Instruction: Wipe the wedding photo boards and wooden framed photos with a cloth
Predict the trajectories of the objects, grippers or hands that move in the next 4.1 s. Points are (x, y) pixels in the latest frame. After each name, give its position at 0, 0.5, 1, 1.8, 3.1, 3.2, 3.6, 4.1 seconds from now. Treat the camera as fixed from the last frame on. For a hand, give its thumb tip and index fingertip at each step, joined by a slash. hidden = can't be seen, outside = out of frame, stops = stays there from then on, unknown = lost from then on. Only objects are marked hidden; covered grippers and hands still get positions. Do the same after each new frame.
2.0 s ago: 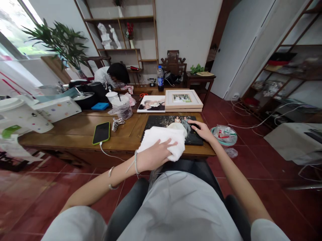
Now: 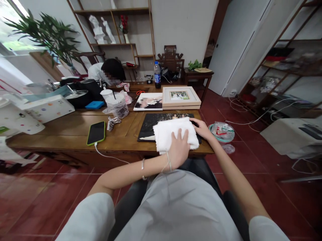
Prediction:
white cloth: (175, 134) (171, 122) (177, 113) (146, 126) (161, 123) (151, 120) (159, 123) (163, 128)
left hand: (188, 146)/(188, 142) (183, 128)/(181, 128) (190, 116)/(188, 118) (159, 132)/(159, 132) (170, 132)/(171, 132) (163, 127)/(163, 126) (167, 133)/(171, 131) (170, 140)/(173, 141)

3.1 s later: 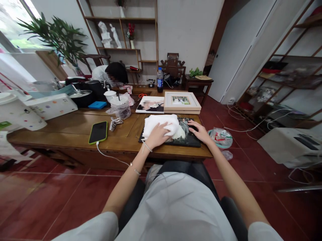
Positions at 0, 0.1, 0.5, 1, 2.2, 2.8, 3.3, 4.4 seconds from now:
white cloth: (162, 126) (153, 122) (160, 125) (164, 130) (156, 136) (166, 122) (152, 123) (162, 120)
left hand: (170, 135)/(172, 135) (164, 129)/(164, 129) (168, 136)/(171, 134) (171, 142)/(174, 144) (167, 146)/(170, 145) (177, 130)/(177, 130) (161, 132)/(160, 133) (169, 125)/(164, 129)

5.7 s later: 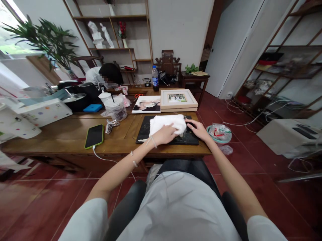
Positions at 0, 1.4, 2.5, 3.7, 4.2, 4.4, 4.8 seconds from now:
white cloth: (168, 126) (166, 125) (164, 128) (138, 125) (125, 119) stops
left hand: (177, 133)/(178, 136) (179, 135)/(180, 134) (174, 139)/(177, 137) (145, 123)/(141, 130) (126, 117)/(128, 117) stops
right hand: (187, 125)/(183, 121) (187, 126)/(183, 120) (185, 126)/(181, 120) (152, 145)/(154, 129) (153, 140)/(147, 133) (154, 138)/(144, 133) (160, 137)/(153, 131)

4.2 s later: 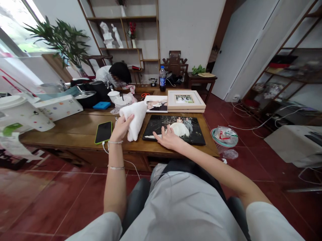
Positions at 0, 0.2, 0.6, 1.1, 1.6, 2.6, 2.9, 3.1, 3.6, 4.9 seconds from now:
white cloth: (134, 118) (132, 117) (132, 117) (130, 112) (156, 115) (153, 124) (153, 124) (153, 124) (152, 123) (151, 130)
dark wedding photo board with white back: (174, 129) (174, 129) (175, 128) (204, 88) (191, 120) (173, 127) (170, 127) (169, 128) (168, 127) (171, 127)
left hand: (135, 116)/(136, 116) (135, 117)/(133, 114) (135, 118)/(133, 114) (134, 119)/(130, 118) (156, 131)/(167, 124) (157, 139)/(162, 133) (155, 140)/(161, 134) (155, 142)/(159, 132) (161, 136)/(155, 135) (158, 139)/(162, 140)
right hand: (160, 139)/(154, 132) (161, 137)/(151, 133) (167, 137)/(160, 131) (214, 99)/(214, 94) (208, 122)/(209, 120) (197, 131)/(199, 132) (199, 135)/(202, 142) (197, 136)/(199, 143) (195, 126)/(195, 127) (185, 126)/(183, 121)

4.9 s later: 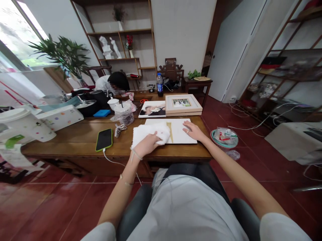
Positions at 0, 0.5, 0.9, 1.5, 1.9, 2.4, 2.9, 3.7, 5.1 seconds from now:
white cloth: (150, 135) (152, 125) (153, 127) (149, 122) (153, 126) (155, 131) (156, 129) (161, 122) (170, 131)
left hand: (158, 143)/(162, 144) (162, 132)/(161, 134) (163, 135)/(164, 135) (159, 126)/(160, 128) (164, 131)/(164, 133) (161, 139)/(166, 140) (158, 138)/(165, 137) (170, 128)/(172, 127) (181, 139)/(182, 140)

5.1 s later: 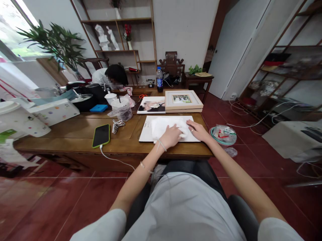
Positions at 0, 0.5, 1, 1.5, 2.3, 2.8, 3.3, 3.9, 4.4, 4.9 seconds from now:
white cloth: (170, 128) (171, 126) (178, 117) (176, 134) (172, 122) (171, 128) (170, 123) (165, 122) (165, 133) (165, 124)
left hand: (180, 136)/(182, 137) (184, 132)/(185, 133) (191, 119)/(188, 122) (185, 143)/(186, 143) (183, 129)/(184, 129) (180, 137)/(182, 137) (182, 132)/(182, 132) (174, 129)/(175, 129) (173, 141)/(176, 142) (174, 131)/(174, 131)

